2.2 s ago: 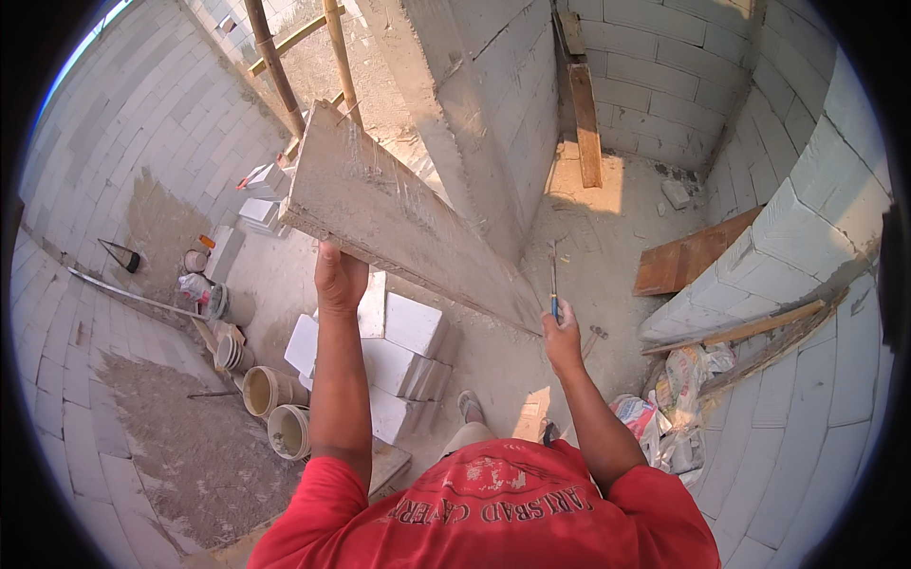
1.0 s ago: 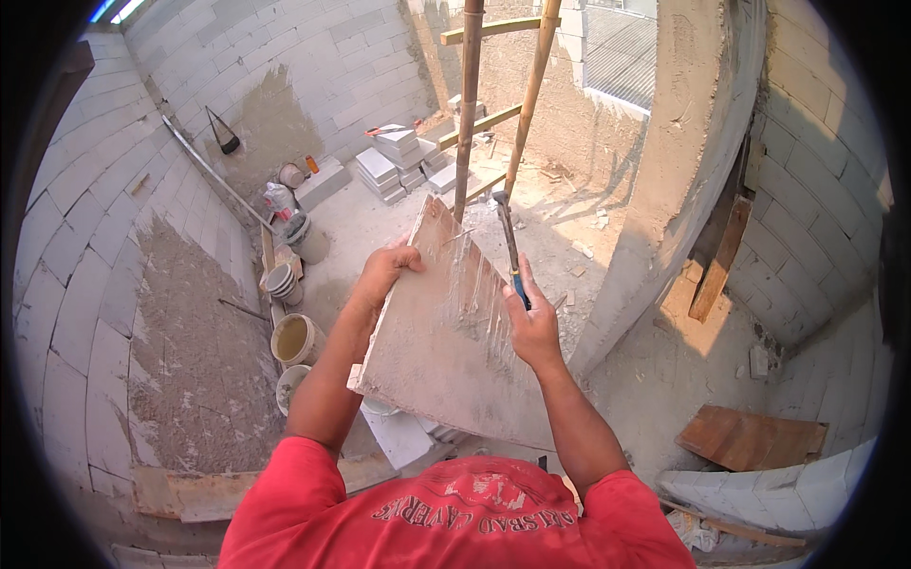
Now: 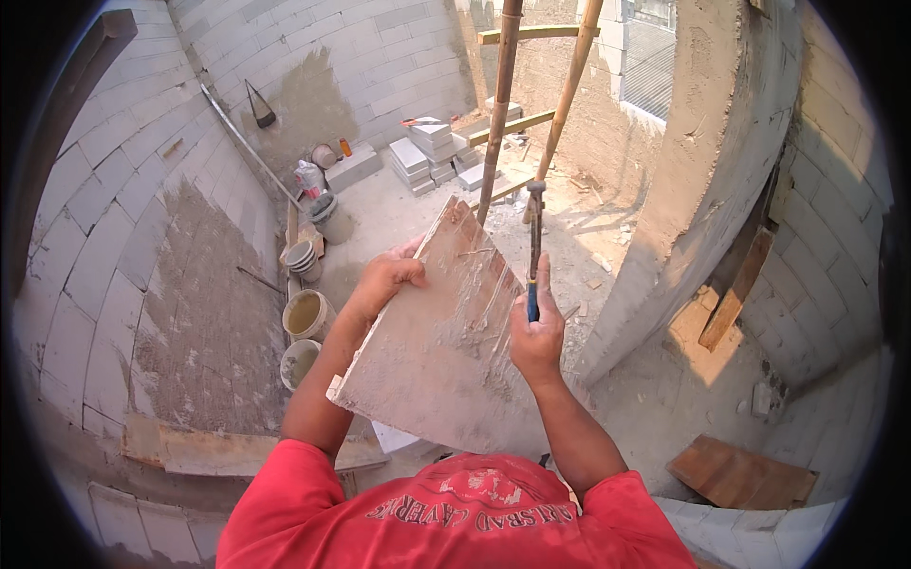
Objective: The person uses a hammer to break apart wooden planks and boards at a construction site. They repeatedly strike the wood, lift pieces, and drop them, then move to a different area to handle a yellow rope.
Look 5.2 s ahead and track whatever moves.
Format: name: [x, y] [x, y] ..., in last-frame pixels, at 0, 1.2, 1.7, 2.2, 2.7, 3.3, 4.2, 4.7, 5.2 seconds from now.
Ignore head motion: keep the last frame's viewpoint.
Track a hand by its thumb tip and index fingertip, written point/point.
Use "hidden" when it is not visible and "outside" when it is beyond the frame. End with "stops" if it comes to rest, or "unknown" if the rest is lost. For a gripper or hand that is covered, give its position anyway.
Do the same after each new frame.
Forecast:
plywood board with wooden batten: [441, 339] [449, 357] [444, 357] [441, 359] [444, 435] [432, 469] [559, 422] [609, 222] [351, 190]
blue-handled pincers: [535, 249] [502, 299] [523, 296] [516, 302] [607, 385] [599, 455] [593, 439] [432, 428] [381, 384]
left hand: [425, 274]/[438, 238] [416, 289]/[431, 266] [412, 294]/[428, 267] [411, 301]/[426, 270] [343, 417]/[347, 402] [324, 456]/[329, 440] [350, 432]/[361, 425] [401, 376]/[420, 276] [320, 277]/[318, 233]
right hand: [531, 302]/[562, 261] [498, 347]/[508, 299] [502, 348]/[519, 307] [495, 348]/[510, 308] [595, 414]/[598, 412] [596, 439]/[588, 453] [563, 429]/[575, 431] [410, 425]/[431, 422] [375, 399]/[388, 394]

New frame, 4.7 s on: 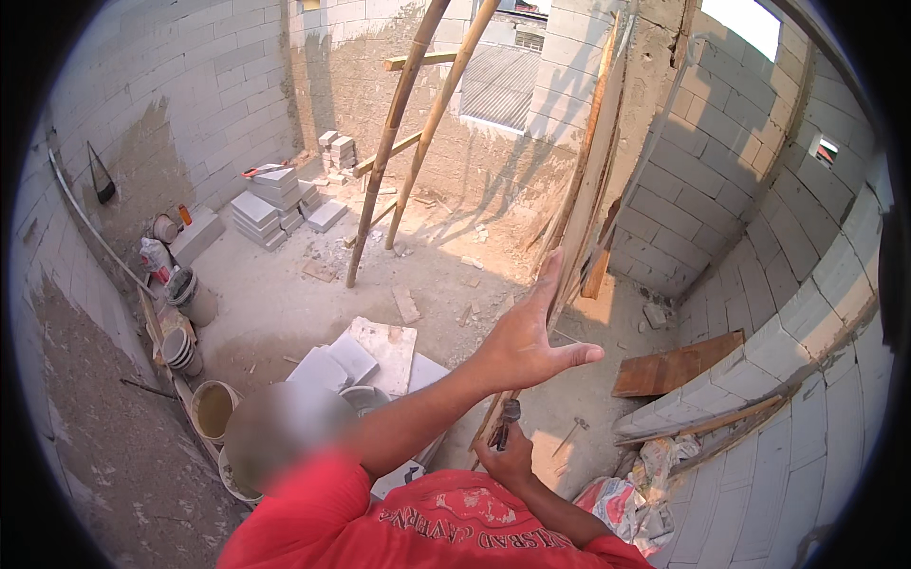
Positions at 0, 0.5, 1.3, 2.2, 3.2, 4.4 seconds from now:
plywood board with wooden batten: [584, 199] [370, 209] [434, 294] [428, 347] [435, 344] [418, 386]
blue-handled pincers: [504, 424] [436, 417] [485, 401] [482, 381] [562, 364] [535, 404]
left hand: [573, 334]/[545, 254] [408, 304]/[379, 256] [477, 355]/[456, 339] [464, 383]/[451, 385] [474, 383]/[462, 381] [436, 428]/[423, 421]
right hand: [483, 436]/[497, 421] [440, 434]/[450, 421] [501, 407]/[505, 392] [499, 396]/[502, 384] [520, 389]/[532, 367] [528, 421]/[540, 406]

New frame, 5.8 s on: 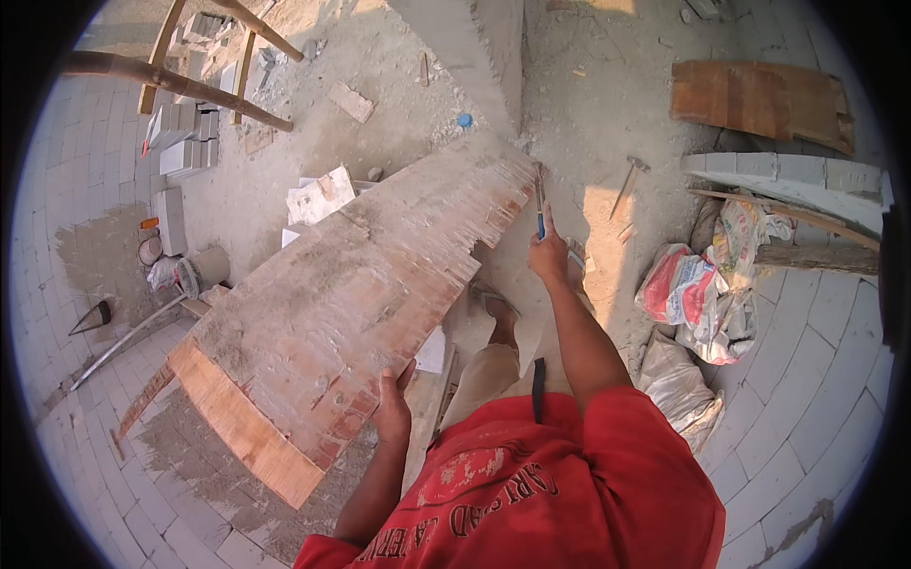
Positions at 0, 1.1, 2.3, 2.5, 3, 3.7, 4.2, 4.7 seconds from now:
plywood board with wooden batten: [349, 299] [349, 300] [343, 294] [338, 294] [489, 112] [520, 39] [490, 15] [477, 36]
blue-handled pincers: [539, 202] [572, 185] [562, 183] [511, 232] [682, 280] [585, 217] [573, 187] [568, 158]
left hand: [386, 373]/[386, 357] [388, 373]/[391, 359] [396, 371]/[405, 358] [412, 367]/[393, 353] [330, 231]/[225, 199] outside [285, 17]/[304, 6] [412, 72]/[340, 33]
right hand: [537, 236]/[551, 202] [539, 227]/[559, 193] [536, 230]/[554, 195] [519, 271]/[528, 235] [659, 310]/[662, 296] [569, 267]/[571, 230] [565, 231]/[570, 191] [563, 202]/[567, 165]

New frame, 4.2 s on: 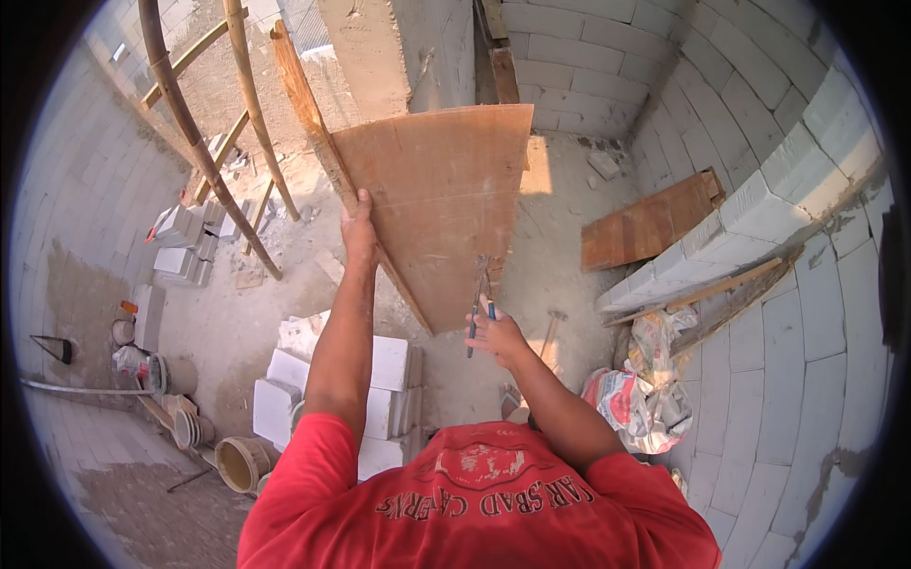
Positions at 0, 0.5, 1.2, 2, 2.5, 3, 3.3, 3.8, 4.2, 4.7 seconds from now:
plywood board with wooden batten: [438, 206] [433, 215] [413, 197] [419, 223] [444, 223] [444, 223] [444, 223] [399, 201] [398, 193] [406, 214]
blue-handled pincers: [481, 296] [479, 284] [468, 275] [524, 382] [431, 414] [471, 415] [507, 365] [488, 339] [483, 346] [498, 383]
left hand: [365, 190]/[363, 186] [407, 228]/[386, 205] [455, 231]/[481, 220] [463, 250]/[473, 231] [389, 397]/[402, 394] [322, 408]/[308, 405] [413, 349]/[414, 327] [463, 289]/[491, 286] [460, 282]/[486, 279] [473, 307]/[478, 296]
right hand: [477, 317]/[481, 303] [477, 305]/[481, 291] [468, 290]/[459, 280] [536, 405]/[534, 402] [448, 430]/[452, 431] [472, 435]/[474, 429] [505, 383]/[509, 374] [489, 359]/[490, 345] [484, 373]/[484, 360] [503, 402]/[507, 388]

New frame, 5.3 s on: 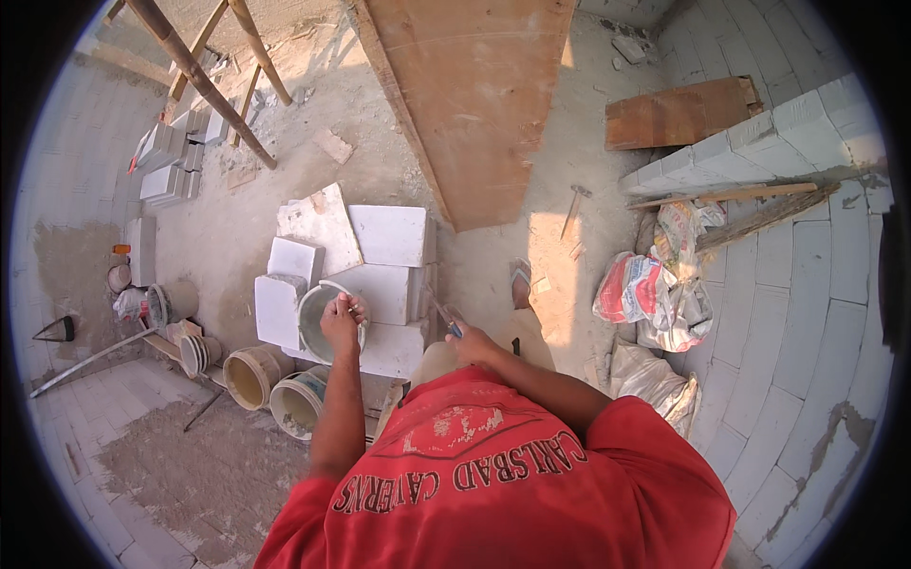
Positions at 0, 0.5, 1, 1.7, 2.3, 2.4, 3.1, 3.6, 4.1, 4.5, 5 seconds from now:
plywood board with wooden batten: [477, 92] [477, 92] [477, 92] [477, 92] [477, 92] [482, 115] [403, 56] [395, 184] [418, 197] [425, 200] [427, 188]
blue-handled pincers: [446, 319] [569, 312] [557, 325] [559, 320] [570, 106] [567, 97] [552, 93] [526, 261] [497, 251] [496, 253] [517, 323]
left hand: [342, 294]/[351, 299] [390, 297]/[385, 290] [524, 237]/[525, 232] [498, 289]/[497, 291] [331, 332]/[316, 336] [349, 328]/[333, 331] [530, 116]/[554, 89] [490, 247]/[480, 240] [489, 229]/[480, 225] [488, 229]/[483, 220] [480, 223]/[474, 226]
right hand: [450, 336]/[452, 318] [557, 324]/[557, 330] [555, 331]/[553, 339] [559, 331]/[564, 320] [531, 140]/[559, 119] [531, 121]/[557, 101] [539, 129]/[555, 109] [528, 276]/[529, 263] [498, 266]/[501, 254] [500, 271]/[501, 260] [518, 334]/[519, 325]

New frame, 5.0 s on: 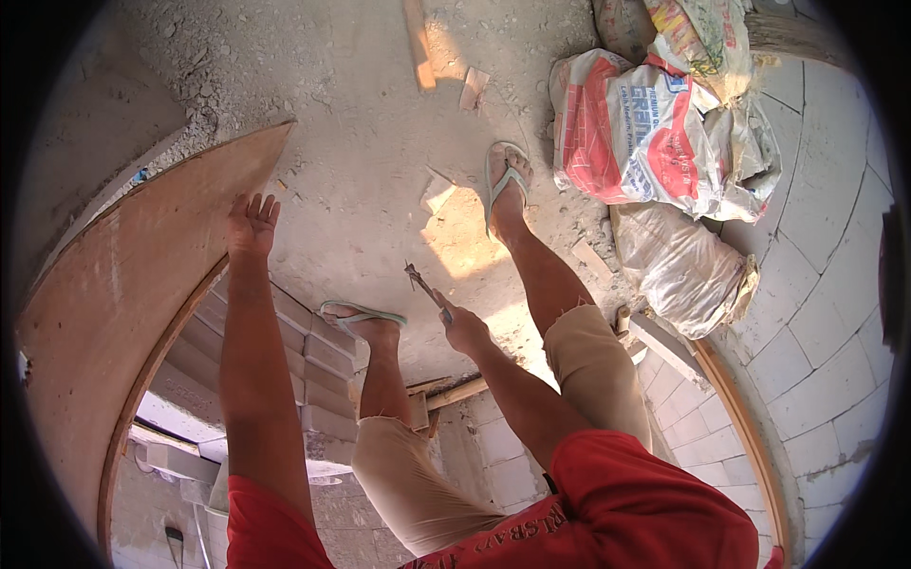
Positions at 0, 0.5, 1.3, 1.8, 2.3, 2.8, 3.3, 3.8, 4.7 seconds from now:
blue-handled pincers: [430, 292] [409, 470] [608, 426] [556, 422] [690, 325] [676, 355] [601, 410] [539, 508] [523, 474]
left hand: [246, 193]/[252, 191] [333, 481]/[327, 458] unknown
right hand: [441, 314]/[435, 291] [438, 485]/[415, 459] [589, 447]/[606, 417] [552, 447]/[560, 415] [670, 363]/[694, 316] [659, 384]/[667, 357] [567, 442]/[568, 429] [486, 560]/[486, 540] [482, 499]/[507, 476]

